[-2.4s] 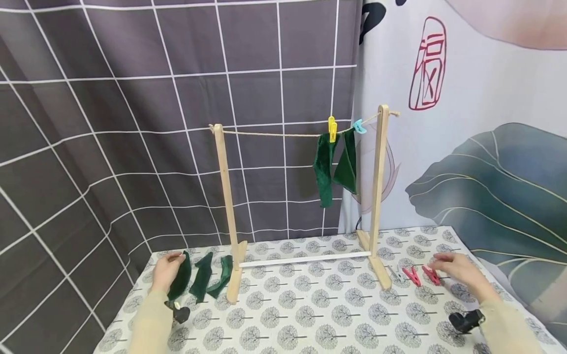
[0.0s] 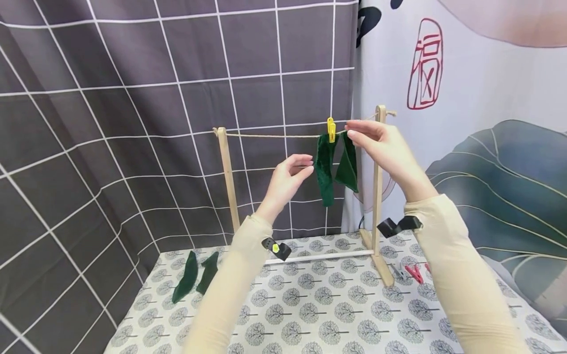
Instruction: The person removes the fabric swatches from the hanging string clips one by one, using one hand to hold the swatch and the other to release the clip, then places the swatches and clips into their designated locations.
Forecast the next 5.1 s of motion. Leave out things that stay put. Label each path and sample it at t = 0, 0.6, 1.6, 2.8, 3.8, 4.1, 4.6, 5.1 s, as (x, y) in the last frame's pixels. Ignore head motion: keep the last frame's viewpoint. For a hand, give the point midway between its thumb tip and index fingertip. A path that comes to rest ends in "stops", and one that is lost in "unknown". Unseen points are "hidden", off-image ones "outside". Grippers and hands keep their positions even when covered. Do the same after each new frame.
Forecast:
long green fabric swatch: (325, 169) (325, 169) (325, 170) (319, 173) (300, 201) (289, 210) (259, 221) (206, 243)
yellow clothespin: (331, 130) (331, 130) (331, 129) (333, 132) (344, 131) (363, 144) (397, 166) (440, 196)
left hand: (316, 163) (324, 157) (323, 158) (315, 157) (311, 175) (302, 185) (269, 197) (213, 211)
right hand: (352, 127) (337, 123) (334, 120) (334, 118) (351, 117) (370, 130) (404, 154) (444, 183)

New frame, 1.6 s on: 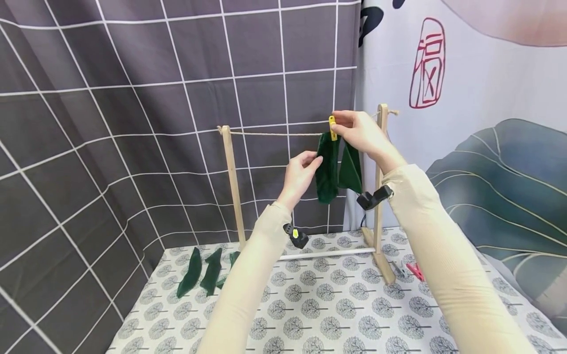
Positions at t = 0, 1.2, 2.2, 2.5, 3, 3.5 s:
long green fabric swatch: (327, 168) (321, 172) (303, 199) (291, 208) (263, 218) (210, 239)
yellow clothespin: (333, 128) (335, 130) (347, 129) (366, 142) (399, 164) (441, 194)
left hand: (325, 156) (317, 155) (313, 173) (304, 183) (272, 195) (217, 208)
right hand: (336, 119) (336, 117) (353, 116) (371, 129) (405, 153) (445, 181)

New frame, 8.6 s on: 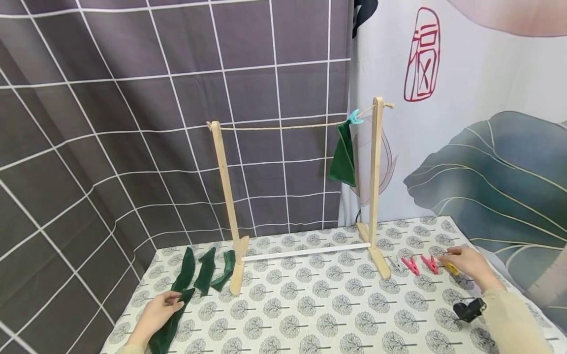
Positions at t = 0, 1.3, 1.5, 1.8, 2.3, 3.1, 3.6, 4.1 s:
long green fabric swatch: (169, 323) hidden hidden (157, 339) stops
light blue clothespin: (355, 117) (355, 117) (355, 117) (355, 117) (355, 117) (355, 117) (349, 113) (343, 111)
left hand: (184, 302) (226, 221) (240, 207) (262, 187) (304, 161) (346, 137) (344, 135) (338, 134)
right hand: (451, 253) (422, 186) (416, 173) (408, 152) (390, 129) (367, 114) (355, 110) (346, 105)

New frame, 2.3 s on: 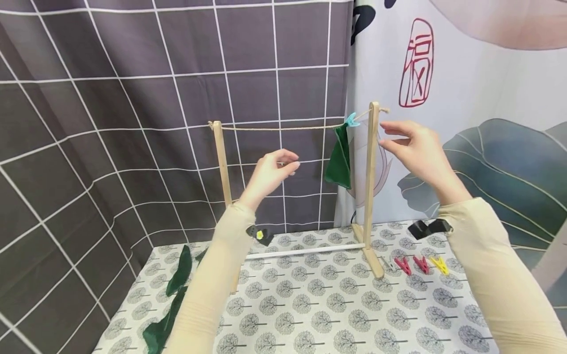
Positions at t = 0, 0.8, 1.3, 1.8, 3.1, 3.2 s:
triangular green fabric swatch: (338, 159) (340, 160) (343, 159) (339, 155) (326, 169) (326, 171)
light blue clothespin: (352, 120) (352, 120) (346, 117) (341, 114) (355, 114) (357, 113)
left hand: (302, 161) (343, 140) (341, 138) (336, 136) (332, 138) (331, 140)
right hand: (385, 132) (364, 118) (352, 114) (344, 108) (362, 98) (363, 97)

